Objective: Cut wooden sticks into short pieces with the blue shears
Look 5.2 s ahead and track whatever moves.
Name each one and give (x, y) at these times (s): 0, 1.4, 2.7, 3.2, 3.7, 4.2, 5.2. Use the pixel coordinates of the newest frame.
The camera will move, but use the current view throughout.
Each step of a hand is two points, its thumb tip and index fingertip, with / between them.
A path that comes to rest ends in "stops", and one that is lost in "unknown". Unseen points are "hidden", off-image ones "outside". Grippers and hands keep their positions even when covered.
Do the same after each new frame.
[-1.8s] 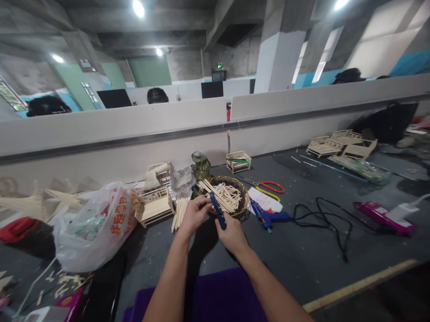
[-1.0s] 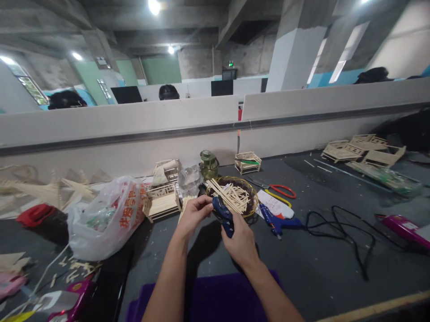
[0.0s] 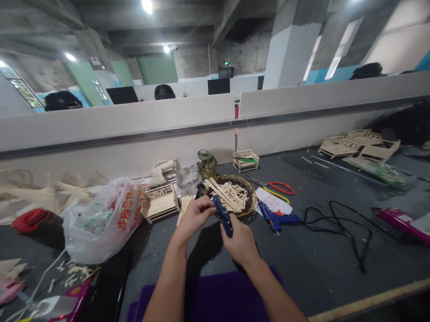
blue shears: (224, 216) (228, 212) (224, 215) (223, 216) (223, 218) (224, 215) (236, 219)
left hand: (219, 209)/(220, 212) (228, 211)/(228, 206) (216, 210)/(218, 210) (218, 211)/(220, 214) (218, 211)/(219, 216) (220, 208)/(218, 213) (215, 204)/(217, 202)
right hand: (225, 227)/(225, 224) (222, 224)/(225, 210) (224, 225)/(228, 211) (224, 226)/(227, 212) (223, 227)/(225, 214) (226, 226)/(226, 222) (228, 214)/(226, 219)

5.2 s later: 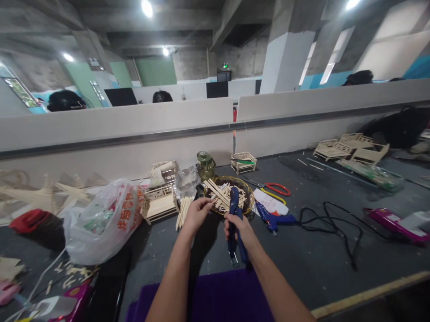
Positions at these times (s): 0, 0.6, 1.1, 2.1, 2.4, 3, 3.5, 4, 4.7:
blue shears: (234, 219) (229, 214) (222, 217) (222, 212) (223, 212) (231, 217) (224, 216) (224, 216) (222, 213)
left hand: (214, 205)/(215, 203) (214, 207)/(217, 206) (215, 210)/(218, 213) (216, 205)/(218, 208) (217, 204)/(220, 205) (216, 203)/(216, 203) (217, 206)/(217, 208) stops
right hand: (227, 214)/(224, 219) (223, 221)/(224, 213) (223, 226)/(223, 213) (221, 223)/(221, 222) (222, 221)/(223, 223) (224, 219)/(221, 218) (223, 226)/(225, 211) stops

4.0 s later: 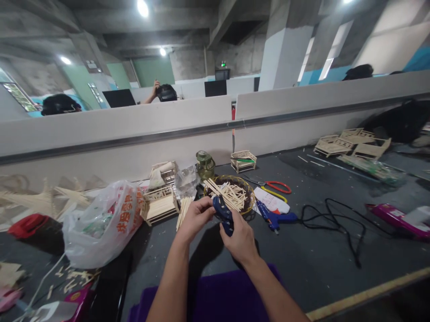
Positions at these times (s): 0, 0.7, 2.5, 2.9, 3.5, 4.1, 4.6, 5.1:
blue shears: (224, 216) (222, 213) (217, 244) stops
blue hot glue gun: (273, 217) (273, 217) (273, 217) (276, 205) (278, 202) stops
red-handled scissors: (274, 186) (274, 186) (274, 186) (274, 186) (274, 186) (274, 186) (268, 184) (266, 173)
yellow-handled scissors: (269, 191) (269, 191) (269, 191) (269, 191) (269, 191) (269, 191) (265, 188) (268, 181)
left hand: (219, 209)/(219, 212) (220, 205)/(218, 211) (177, 191)/(177, 188) (178, 191)/(179, 187) (180, 192)/(181, 188) (182, 191)/(183, 188) (184, 192)/(184, 190) (185, 193)/(184, 192)
right hand: (224, 226)/(226, 212) (223, 224)/(222, 222) (265, 224)/(274, 229) (284, 209)/(288, 216) (287, 195)/(291, 207) (294, 206)/(298, 203) (275, 194)/(277, 193) (275, 177)/(275, 177)

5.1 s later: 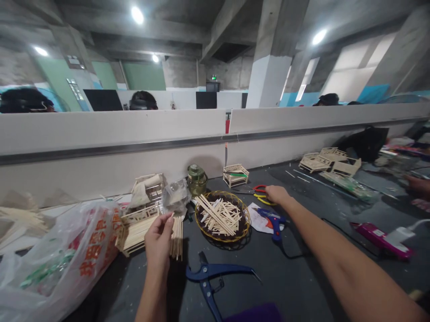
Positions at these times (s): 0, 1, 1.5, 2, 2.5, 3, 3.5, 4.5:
blue shears: (209, 277) (209, 277) (209, 277) (209, 277) (209, 277) (209, 277) (222, 236) (269, 203)
thin wooden stick: (172, 215) (176, 213) (177, 213) (181, 215) (185, 217) (188, 225) (169, 225) hidden
blue hot glue gun: (274, 222) (279, 210) (282, 219) (283, 219) (284, 225) stops
right hand: (268, 194)/(268, 193) (283, 217)/(284, 227) (283, 235)/(288, 237) (288, 237)/(286, 229) (282, 243)/(277, 239) outside/(222, 265) (221, 254)/(217, 241) (265, 219)/(254, 203)

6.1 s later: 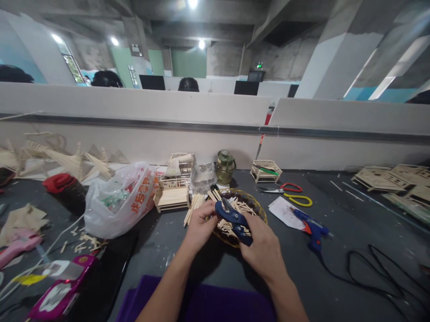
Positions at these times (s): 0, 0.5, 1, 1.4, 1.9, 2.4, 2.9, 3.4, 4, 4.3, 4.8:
blue shears: (234, 222) (235, 227) (229, 234) (224, 238) (223, 237) (223, 236) (223, 236) (224, 236) (245, 238) (233, 237) (230, 239)
left hand: (226, 215)/(230, 216) (229, 218)/(231, 225) (224, 222)/(224, 229) (219, 226)/(216, 231) (219, 226)/(218, 229) (219, 226)/(219, 229) (220, 226)/(218, 229) (221, 227)/(220, 228) (220, 216)/(221, 216) (222, 222)/(223, 219) (222, 228)/(224, 230)
right hand: (246, 236)/(240, 215) (242, 242)/(240, 230) (231, 250)/(228, 244) (222, 252)/(220, 248) (222, 253)/(219, 249) (222, 254)/(218, 242) (222, 254)/(218, 243) (222, 252)/(219, 240) (235, 246)/(236, 233) (234, 251)/(237, 228) (231, 254)/(235, 233)

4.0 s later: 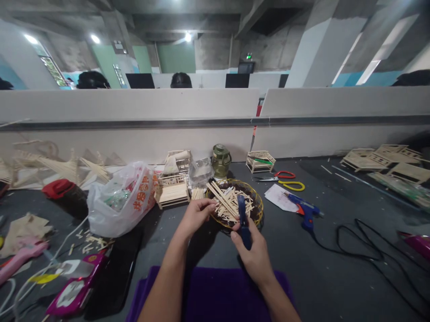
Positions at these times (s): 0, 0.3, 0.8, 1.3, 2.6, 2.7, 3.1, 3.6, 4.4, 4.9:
blue shears: (244, 224) (233, 224) (231, 226) (229, 227) (229, 223) (228, 224) (229, 222) (233, 228) (238, 236) (236, 235)
thin wooden stick: (216, 204) (218, 208) hidden hidden (217, 211) (216, 211) (217, 210) (218, 211) (224, 212) (223, 213)
left hand: (220, 206)/(220, 207) (221, 211)/(222, 209) (222, 216)/(224, 218) (222, 218)/(226, 220) (223, 215)/(224, 218) (223, 215)/(223, 218) (222, 215)/(223, 218) (222, 215)/(224, 219) (226, 212)/(228, 219) (224, 212)/(227, 218)
right hand: (235, 231)/(236, 220) (234, 236)/(236, 216) (233, 240)/(235, 220) (231, 240)/(232, 224) (232, 237)/(231, 230) (232, 237)/(231, 229) (230, 234)/(231, 227) (231, 237)/(233, 237) (233, 243)/(234, 249) (237, 245)/(236, 248)

